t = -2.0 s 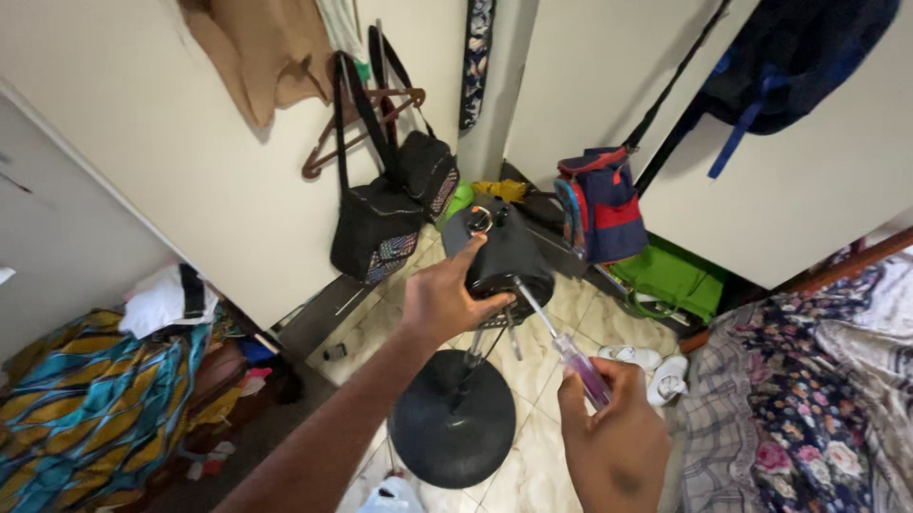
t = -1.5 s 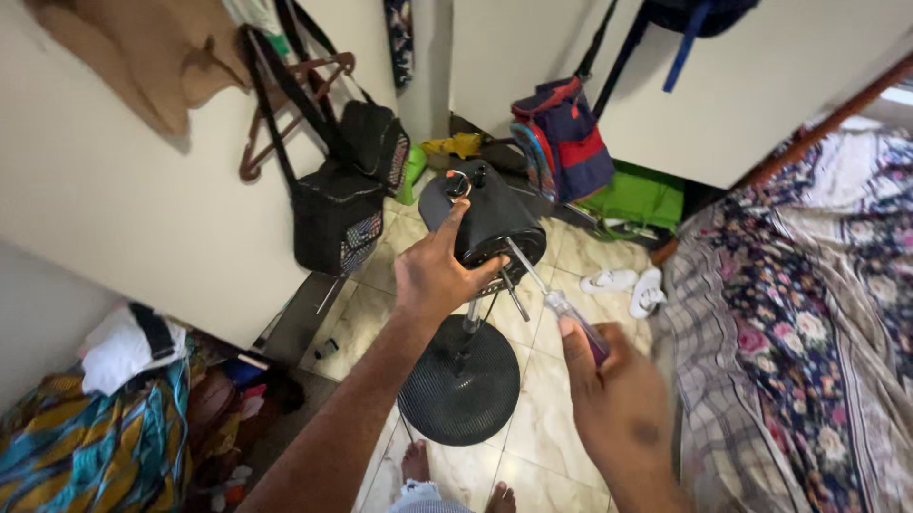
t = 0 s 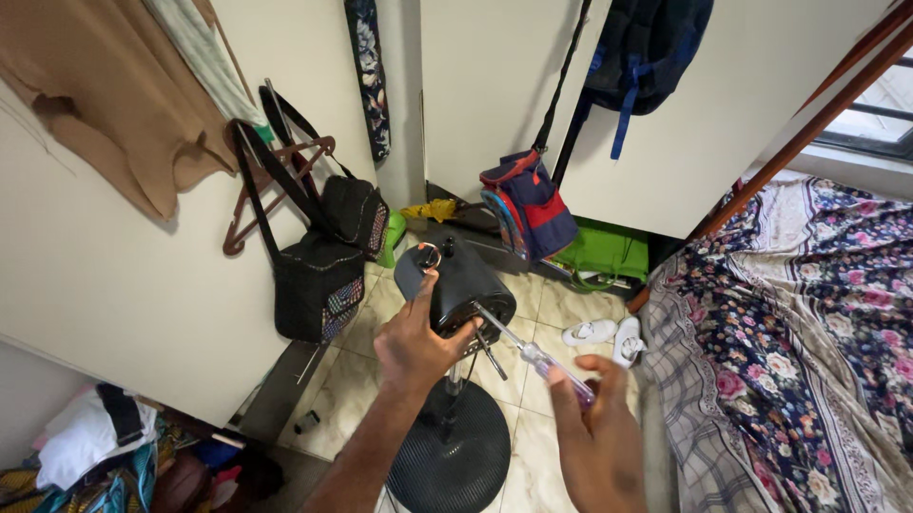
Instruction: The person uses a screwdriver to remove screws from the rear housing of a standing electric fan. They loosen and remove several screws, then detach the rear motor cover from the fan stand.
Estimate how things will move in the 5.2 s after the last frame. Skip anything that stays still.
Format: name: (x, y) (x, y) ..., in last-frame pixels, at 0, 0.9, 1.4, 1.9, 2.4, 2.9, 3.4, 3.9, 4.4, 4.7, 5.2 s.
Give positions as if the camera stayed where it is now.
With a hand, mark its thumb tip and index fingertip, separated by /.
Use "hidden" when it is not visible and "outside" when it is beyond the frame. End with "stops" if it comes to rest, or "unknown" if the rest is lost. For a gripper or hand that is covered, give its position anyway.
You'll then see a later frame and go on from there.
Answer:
purple-handled screwdriver: (535, 355) (528, 355) (615, 334) (516, 286) (517, 297) (516, 293) (525, 302) (524, 307) (542, 327) (530, 370) (523, 370)
left hand: (478, 324)/(432, 271) (477, 322)/(431, 272) (478, 321)/(432, 272) (483, 320)/(439, 264) (484, 325)/(448, 262) (470, 335)/(433, 257) (452, 334)/(438, 262) (447, 334)/(436, 263) (458, 329)/(439, 261) stops
right hand: (556, 376)/(583, 369) (568, 372)/(560, 397) (588, 336)/(585, 351) (508, 314)/(515, 293) (516, 318)/(519, 301) (516, 318)/(520, 297) (517, 324)/(523, 307) (518, 331)/(531, 315) (539, 349)/(553, 332) (532, 386)/(535, 364) (520, 381)/(528, 363)

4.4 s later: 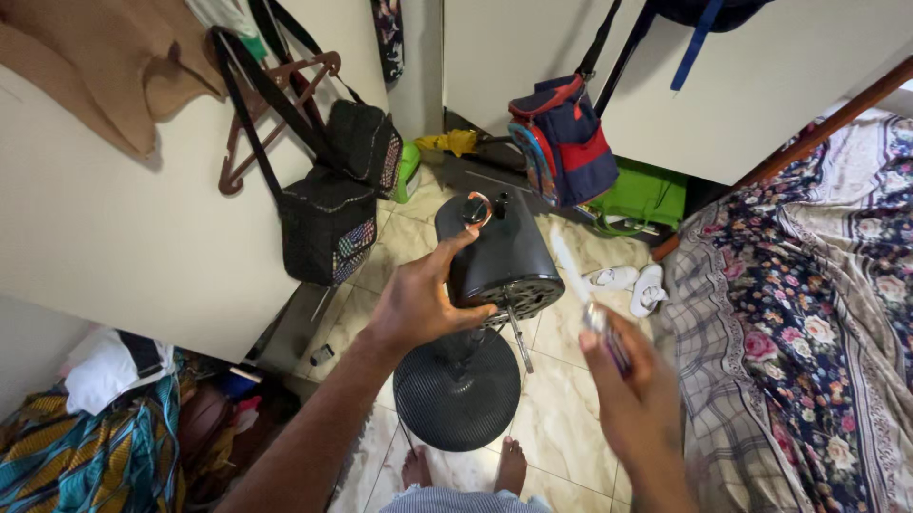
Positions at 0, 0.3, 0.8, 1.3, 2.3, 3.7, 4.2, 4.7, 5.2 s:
purple-handled screwdriver: (592, 313) (576, 367) (568, 368) (567, 367) (585, 350) (564, 364) (582, 354) (571, 354) (570, 355)
black standing fan with motor housing: (498, 254) (499, 250) (500, 254) (501, 255) (493, 244) (495, 251) (506, 246) (509, 246) (520, 251)
left hand: (491, 313)/(471, 229) (492, 311)/(473, 228) (494, 312)/(473, 233) (495, 313)/(473, 233) (493, 307)/(470, 229) (494, 308)/(472, 226) (506, 305)/(480, 230) (508, 308)/(475, 234) (519, 312)/(482, 238)
right hand: (588, 341)/(603, 319) (578, 388)/(581, 357) (566, 383)/(573, 357) (568, 392)/(585, 358) (604, 380)/(615, 379) (565, 396)/(588, 394) (579, 388)/(610, 372) (569, 355)/(563, 359) (564, 370)/(568, 365)

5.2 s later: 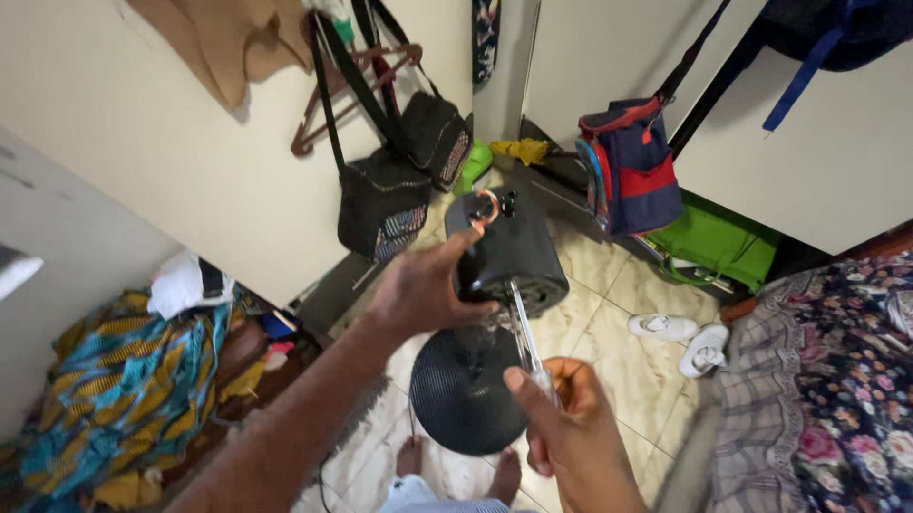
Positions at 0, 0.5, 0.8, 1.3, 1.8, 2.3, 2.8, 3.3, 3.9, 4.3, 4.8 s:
purple-handled screwdriver: (538, 369) (547, 356) (538, 355) (519, 364) (496, 364) (499, 364) (524, 370) (525, 365) stops
black standing fan with motor housing: (508, 252) (502, 254) (494, 249) (485, 240) (487, 239) (490, 240) (486, 242) (494, 243) (496, 240) (497, 243) (490, 245)
left hand: (492, 310)/(474, 231) (489, 312)/(473, 234) (483, 307)/(470, 229) (477, 299)/(470, 218) (477, 300)/(472, 218) (478, 300)/(476, 217) (474, 300)/(471, 218) (481, 299)/(475, 220) (485, 293)/(475, 219) (487, 300)/(478, 222) (481, 301)/(471, 219)
right hand: (524, 380)/(536, 380) (528, 351)/(546, 347) (533, 370)/(552, 355) (504, 373)/(531, 362) (478, 360)/(515, 365) (515, 374)/(487, 393) (544, 374)/(521, 388) (550, 364)/(535, 380) (522, 368)/(525, 381) (545, 362)/(527, 377) (530, 360)/(507, 359)

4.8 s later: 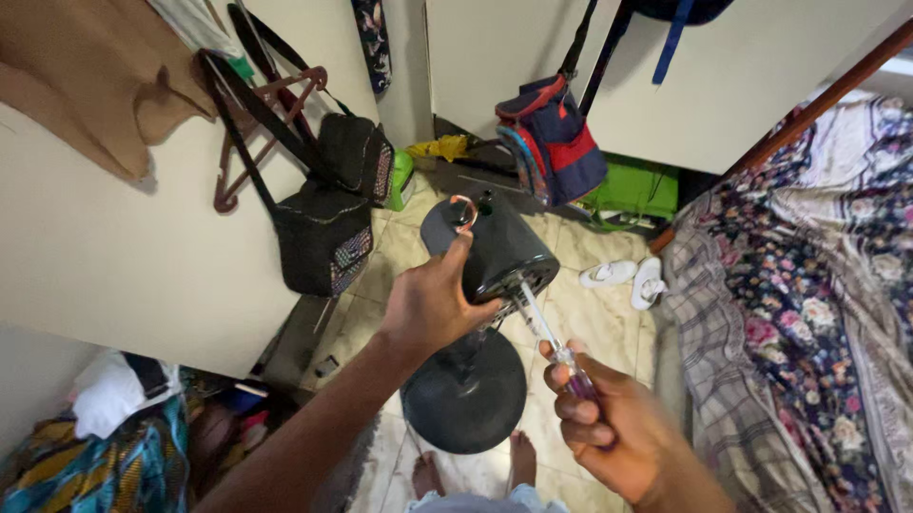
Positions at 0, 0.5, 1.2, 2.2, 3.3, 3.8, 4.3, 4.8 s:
purple-handled screwdriver: (559, 352) (563, 357) (585, 252) (565, 264) (561, 290) (563, 293) (549, 311) (545, 323)
left hand: (496, 305)/(465, 230) (499, 308)/(471, 231) (503, 313)/(445, 239) (491, 319)/(426, 267) (483, 331)/(461, 308) (480, 337)/(454, 326) (481, 335)/(473, 331) (479, 335)/(474, 321)
right hand: (571, 344)/(546, 350) (581, 341)/(552, 354) (556, 288)/(565, 243) (544, 286)/(547, 259) (540, 311)/(546, 302) (546, 309)/(547, 301) (528, 319)/(530, 312) (523, 320)/(523, 311)

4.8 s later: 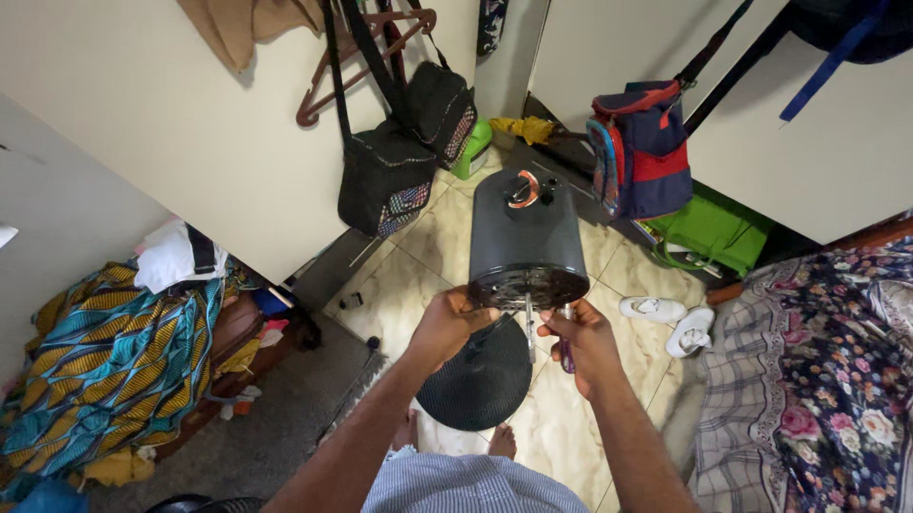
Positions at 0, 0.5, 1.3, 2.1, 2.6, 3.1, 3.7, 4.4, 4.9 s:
purple-handled screwdriver: (566, 325) (567, 330) (599, 196) (590, 201) (576, 313) (585, 299) (613, 335) (647, 402) (635, 399)
left hand: (496, 314)/(497, 299) (496, 313)/(494, 305) (481, 324)/(450, 221) (473, 302)/(458, 215) (504, 308)/(467, 207) (506, 306)/(476, 213) (475, 325)/(478, 333) (576, 373)/(622, 374) (581, 375)/(623, 379)
right hand: (545, 314)/(548, 307) (549, 317)/(551, 317) (595, 153)/(583, 190) (604, 173)/(577, 193) (540, 321)/(558, 293) (551, 314)/(560, 294) (586, 341)/(585, 341) (622, 424)/(617, 418) (615, 417)/(615, 411)

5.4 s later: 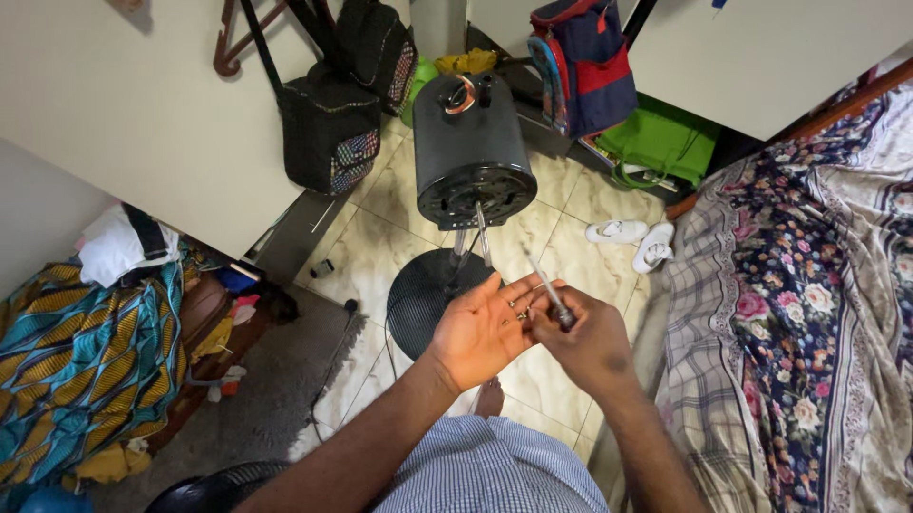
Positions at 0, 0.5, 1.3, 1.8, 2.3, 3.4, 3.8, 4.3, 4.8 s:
purple-handled screwdriver: (553, 295) (565, 311) (523, 315) (504, 323) (481, 322) (459, 384) (357, 433) outside outside
small metal screws: (518, 311) (512, 321) (487, 327) (457, 335) hidden hidden hidden hidden hidden
round black fan grille: (221, 492) (221, 492) (221, 492) (221, 492) (221, 492) (221, 492) (221, 492) (221, 492) outside
left hand: (494, 270)/(545, 277) (487, 275)/(545, 281) (466, 272)/(527, 283) (454, 296)/(486, 302) (437, 319)/(452, 318) (429, 391)/(432, 412) (336, 454)/(353, 454) outside outside
right hand: (534, 314)/(536, 312) (534, 336)/(536, 326) (517, 343)/(514, 320) (484, 344)/(484, 338) (453, 351)/(456, 342) (441, 411)/(445, 404) (347, 462)/(351, 453) outside outside

